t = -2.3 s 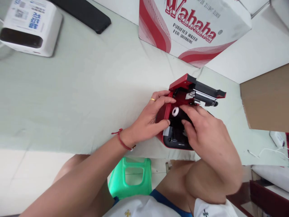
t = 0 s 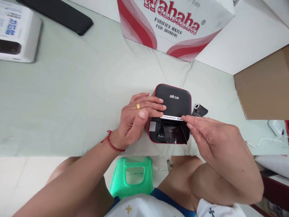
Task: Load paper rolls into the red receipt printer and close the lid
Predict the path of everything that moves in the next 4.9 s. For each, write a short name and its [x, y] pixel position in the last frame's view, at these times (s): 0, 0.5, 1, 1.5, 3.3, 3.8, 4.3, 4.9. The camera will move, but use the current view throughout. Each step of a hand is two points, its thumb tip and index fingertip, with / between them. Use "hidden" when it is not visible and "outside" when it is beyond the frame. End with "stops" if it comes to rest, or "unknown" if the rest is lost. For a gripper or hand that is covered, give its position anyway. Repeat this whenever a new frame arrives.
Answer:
black and red printer lid: [173, 102] [174, 103] [184, 81] stops
black paper roll with white core: [200, 110] [200, 110] [200, 110] [200, 110] [196, 110] [186, 109] [169, 107] [166, 106]
left hand: [146, 113]/[166, 120] [156, 127]/[162, 103] [153, 128]/[147, 85] [156, 123]/[155, 95] unknown
right hand: [193, 122]/[181, 118] [190, 127]/[178, 122] [183, 149]/[168, 149] [177, 114]/[169, 116] [203, 111]/[199, 104] unknown

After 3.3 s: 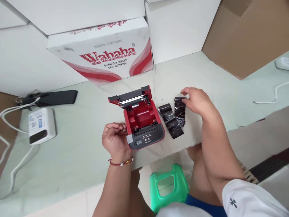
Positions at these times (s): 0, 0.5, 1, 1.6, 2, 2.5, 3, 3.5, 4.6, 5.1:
black and red printer lid: [131, 98] [131, 98] [131, 98] [131, 98] [131, 98] [131, 98] [131, 98] [131, 98] [138, 109] [140, 112]
black paper roll with white core: [180, 102] [165, 108] [145, 116] [145, 117] [142, 117] [144, 118] [144, 120] [143, 121] hidden hidden

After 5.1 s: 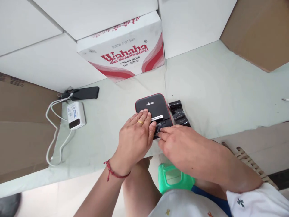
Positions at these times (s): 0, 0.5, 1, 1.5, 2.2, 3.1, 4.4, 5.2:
black and red printer lid: [152, 107] [152, 108] [144, 91] stops
black paper roll with white core: [175, 106] [175, 106] [175, 106] [175, 106] hidden hidden [157, 115] [152, 107]
black paper roll with white core: hidden hidden hidden hidden [152, 113] [190, 95] hidden hidden
left hand: [154, 123]/[155, 114] [146, 119]/[151, 117] [144, 129]/[135, 107] [144, 130]/[131, 103] [144, 130]/[139, 106] [150, 125]/[139, 103] [150, 125]/[142, 103] [150, 125]/[143, 103]
right hand: [168, 147]/[164, 149] [173, 133]/[174, 140] [163, 114]/[158, 119] [166, 139]/[162, 147] [158, 109]/[156, 110] [190, 93]/[194, 89] [162, 112]/[162, 102] [157, 107]/[155, 98]

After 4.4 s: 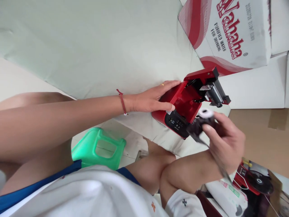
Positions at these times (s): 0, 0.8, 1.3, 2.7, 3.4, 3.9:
black and red printer lid: [210, 86] [210, 86] [210, 86] [210, 86] [197, 97] [192, 100]
black paper roll with white core: [205, 121] [188, 101] [187, 100] [182, 103] hidden hidden
left hand: [172, 112]/[185, 85] [175, 112]/[184, 86] [174, 112]/[185, 86] [169, 120]/[184, 94] [164, 128]/[170, 134] [171, 132]/[174, 132]
right hand: [197, 117]/[200, 109] [186, 103]/[187, 93] [188, 106]/[190, 94] unknown

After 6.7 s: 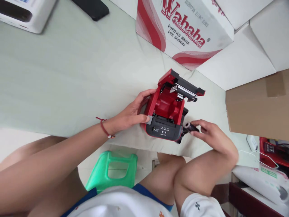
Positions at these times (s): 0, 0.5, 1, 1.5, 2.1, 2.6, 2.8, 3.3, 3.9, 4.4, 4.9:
black and red printer lid: [182, 85] [182, 85] [182, 85] [180, 85] [171, 103] [171, 103] [170, 103] [182, 86] stops
black paper roll with white core: [191, 127] [175, 116] [168, 104] [165, 105] [165, 105] [165, 105] [165, 105] [165, 105] [165, 105] [167, 106] [169, 109]
left hand: [151, 121]/[157, 91] [152, 121]/[157, 91] [152, 122]/[157, 92] [152, 122]/[157, 91] [152, 122]/[157, 91] [151, 122]/[156, 91] [151, 113]/[157, 90] [153, 125]/[161, 85] [153, 124]/[159, 86] [154, 124]/[160, 89] [153, 124]/[161, 89]
right hand: [190, 130]/[188, 126] [176, 122]/[171, 113] [171, 107]/[166, 99] [187, 102]/[192, 78] [177, 122]/[169, 118] [174, 125]/[166, 123] [172, 128]/[163, 125] [173, 137]/[164, 129] [173, 117]/[165, 116] [170, 109]/[167, 102] [172, 115]/[170, 107]

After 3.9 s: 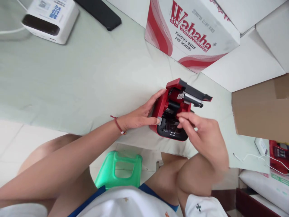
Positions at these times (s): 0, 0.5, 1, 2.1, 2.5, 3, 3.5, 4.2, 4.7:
black and red printer lid: [190, 92] [190, 92] [190, 92] [190, 92] [190, 92] [190, 92] [190, 92] [179, 103] [179, 103]
black paper roll with white core: hidden hidden hidden [202, 137] [181, 112] [173, 105] [172, 106] hidden hidden
black paper roll with white core: [173, 107] [174, 107] [177, 111] [201, 121] stops
left hand: [162, 125]/[167, 89] [163, 125]/[168, 91] [163, 124]/[169, 92] [159, 123]/[166, 92] [160, 123]/[166, 92] [160, 125]/[166, 93] [161, 124]/[165, 94] [157, 121]/[170, 116] [161, 127]/[168, 113]
right hand: [181, 119]/[173, 117] [177, 110]/[174, 103] [179, 116]/[177, 109] [202, 140]/[196, 133] [183, 116]/[178, 107] [177, 109]/[170, 103] [202, 106]/[198, 92] [185, 121]/[174, 119] [183, 120]/[173, 119]

